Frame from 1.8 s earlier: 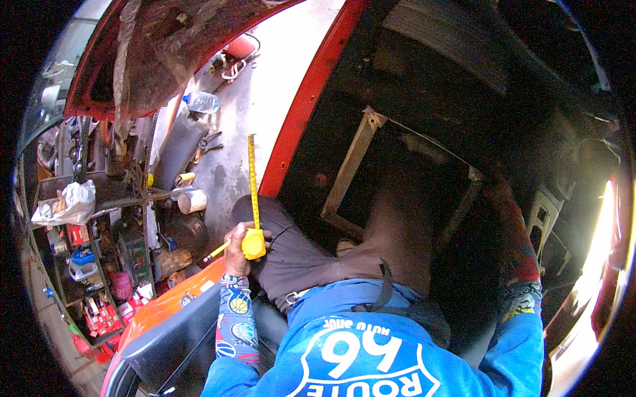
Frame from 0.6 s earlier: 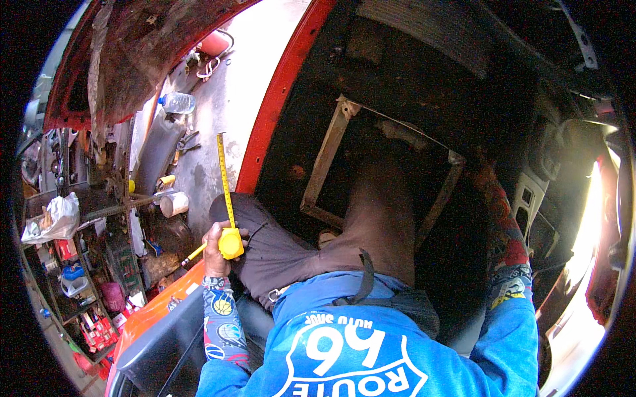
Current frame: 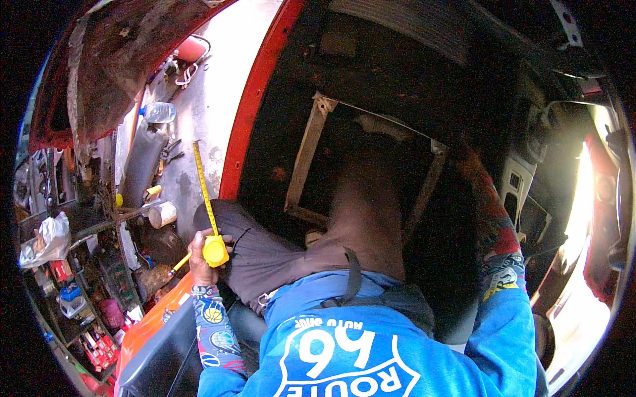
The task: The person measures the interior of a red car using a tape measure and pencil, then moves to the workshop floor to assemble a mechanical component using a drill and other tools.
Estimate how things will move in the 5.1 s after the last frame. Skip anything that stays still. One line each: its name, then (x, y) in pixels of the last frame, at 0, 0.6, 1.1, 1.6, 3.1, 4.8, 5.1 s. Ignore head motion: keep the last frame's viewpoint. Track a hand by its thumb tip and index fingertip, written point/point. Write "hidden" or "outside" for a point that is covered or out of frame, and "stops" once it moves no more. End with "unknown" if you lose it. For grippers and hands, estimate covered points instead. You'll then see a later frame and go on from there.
yellow tape measure: (215, 251) (215, 250) (216, 250) (216, 251) (323, 202) (315, 197) (315, 197)
yellow pencil: (182, 263) (181, 263) (180, 262) (181, 263) (318, 207) (241, 236) (236, 224)
left hand: (196, 231)/(215, 229) (196, 231)/(215, 229) (198, 230)/(215, 229) (198, 231)/(218, 230) (324, 200)/(310, 189) (238, 218)/(219, 214) (230, 208)/(215, 207)

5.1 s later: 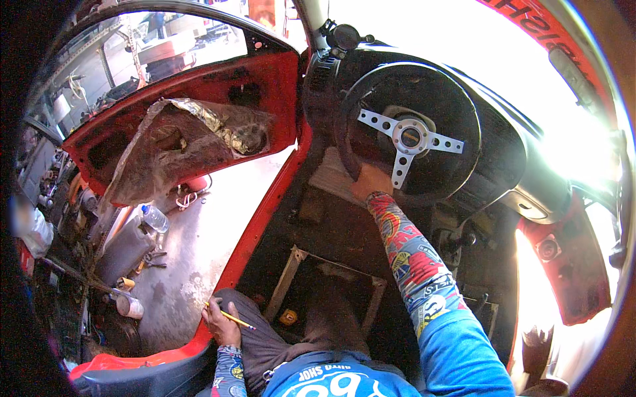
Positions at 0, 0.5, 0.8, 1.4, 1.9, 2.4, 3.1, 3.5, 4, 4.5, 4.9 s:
yellow pencil: (232, 318) (224, 313) (223, 300) (232, 297) (233, 297) (233, 295) (236, 289) (232, 288) (240, 282) stops
black steering wheel with silver spokes: (410, 137) (416, 137) (423, 139) (445, 136) (457, 137) (456, 136) (457, 141) (463, 149) (463, 150) (460, 148) (456, 148)
left hand: (230, 305)/(218, 301) (224, 306)/(212, 300) (224, 296)/(211, 291) (228, 296)/(217, 289) (231, 297)/(217, 287) (229, 297)/(217, 286) (230, 290)/(220, 280) (230, 288)/(219, 281) (240, 281)/(228, 272) stops
right hand: (353, 180)/(360, 170) (353, 180)/(360, 168) (360, 181)/(367, 171) (363, 181)/(375, 168) (374, 179)/(382, 170) (379, 179)/(387, 170) (371, 182)/(382, 173) (379, 185)/(389, 179) (381, 186)/(390, 175) (380, 187)/(390, 175) (376, 186)/(390, 175)

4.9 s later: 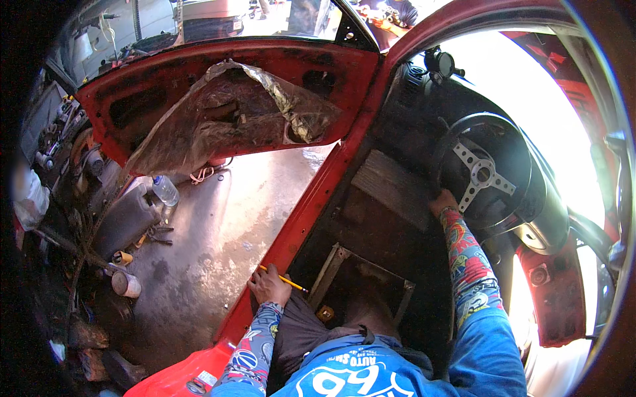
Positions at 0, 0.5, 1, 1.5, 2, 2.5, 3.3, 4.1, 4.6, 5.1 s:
yellow pencil: (284, 279) (283, 278) (284, 279) (282, 279) (282, 277) (283, 277) (280, 278) (243, 303) (237, 309) (277, 318)
black steering wheel with silver spokes: (483, 175) (482, 175) (481, 173) (480, 174) (481, 172) (480, 172) (483, 163) (475, 154) (467, 154) (479, 164)
left hand: (285, 277)/(271, 270) (285, 276)/(269, 269) (284, 275)/(270, 271) (285, 275)/(268, 269) (284, 273)/(269, 269) (284, 272)/(269, 267) (282, 267)/(270, 268) (257, 284)/(266, 285) (251, 296)/(251, 300) (277, 300)/(273, 303)
right hand: (428, 200)/(438, 192) (432, 201)/(439, 192) (426, 201)/(438, 186) (424, 201)/(437, 187) (421, 199)/(431, 184) (424, 198)/(436, 183) (425, 197)/(424, 189) (411, 180)/(424, 171) (404, 174)/(416, 170) (414, 181)/(423, 176)

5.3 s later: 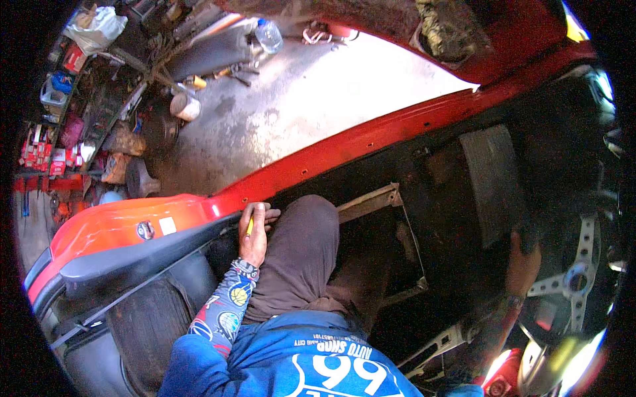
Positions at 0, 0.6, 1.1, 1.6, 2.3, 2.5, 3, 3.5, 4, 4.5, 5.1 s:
yellow pencil: (250, 225) (169, 209) (365, 152) (301, 95) (276, 130) (238, 169) hidden hidden hidden hidden (264, 95)
black steering wheel with silver spokes: (577, 281) (574, 295) (571, 300) (554, 328) hidden hidden hidden hidden hidden hidden hidden
left hand: (258, 202)/(268, 206) (192, 157)/(203, 163) (397, 106)/(374, 123) (350, 109)/(346, 128) (313, 149)/(301, 166) (242, 184)/(237, 177) (203, 159)/(201, 164) (235, 121)/(228, 122) (261, 96)/(255, 96) (234, 82)/(233, 81) (251, 106)/(249, 104)
right hand: (513, 233)/(526, 232) (496, 272)/(503, 267) (494, 273)/(505, 258) (519, 332)/(536, 331) (558, 318)/(572, 321) (562, 318)/(576, 323) (583, 307)/(597, 315) (582, 316)/(581, 326) (321, 252)/(332, 259) (264, 257)/(269, 265) (272, 272)/(275, 276)

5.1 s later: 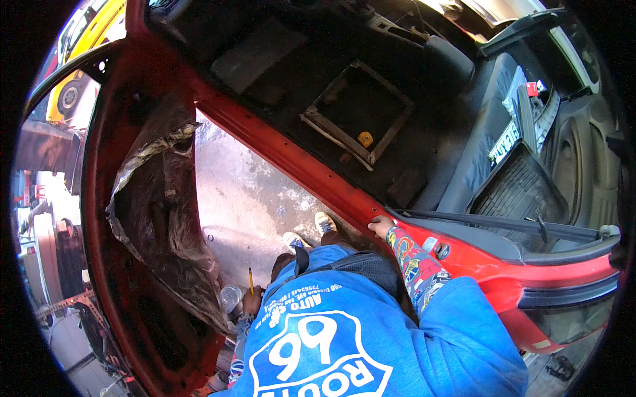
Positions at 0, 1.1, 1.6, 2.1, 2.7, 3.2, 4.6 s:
yellow tape measure: (365, 140) (361, 139) (333, 145) (266, 228) (276, 259) (298, 260) outside
yellow pencil: (250, 281) (238, 284) (241, 227) (221, 231) (246, 264) (285, 260) outside
left hand: (261, 286)/(261, 290) (249, 293)/(247, 298) (247, 231)/(252, 239) (242, 226)/(246, 226) (263, 254)/(263, 242) (311, 257)/(283, 227) outside
right hand: (366, 225)/(372, 221) (355, 151)/(368, 142) (328, 158)/(332, 153) (258, 219)/(252, 222) (263, 227)/(265, 235) (275, 236)/(285, 235) (217, 372)/(211, 359)

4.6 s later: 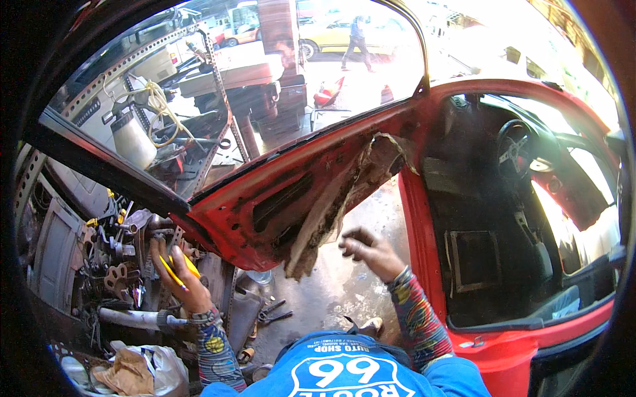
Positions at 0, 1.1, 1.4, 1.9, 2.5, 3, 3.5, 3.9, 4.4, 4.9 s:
yellow tape measure: (189, 266) (243, 350) outside (352, 333) hidden hidden hidden hidden hidden (227, 118)
yellow pencil: (173, 274) (240, 366) outside (347, 341) (280, 277) hidden hidden hidden hidden hidden
red car door: (298, 179) (346, 256) (462, 290) (469, 241) (469, 241) (469, 241) (469, 241) hidden hidden hidden
left hand: (174, 248)/(158, 238) (255, 342)/(245, 322) outside/(409, 384) (364, 332)/(357, 325) (287, 278)/(281, 278) (297, 230)/(292, 237) (303, 176)/(297, 185) (317, 111)/(313, 116) (272, 124)/(265, 131) (229, 113)/(226, 121)
right hand: (347, 243)/(343, 238) (351, 392)/(350, 374) (430, 396)/(444, 379) (448, 381)/(449, 379) (401, 315)/(404, 315) (396, 235)/(398, 241) (377, 146)/(377, 148) (364, 144)/(364, 147) (332, 100)/(333, 103) (286, 108)/(288, 111)

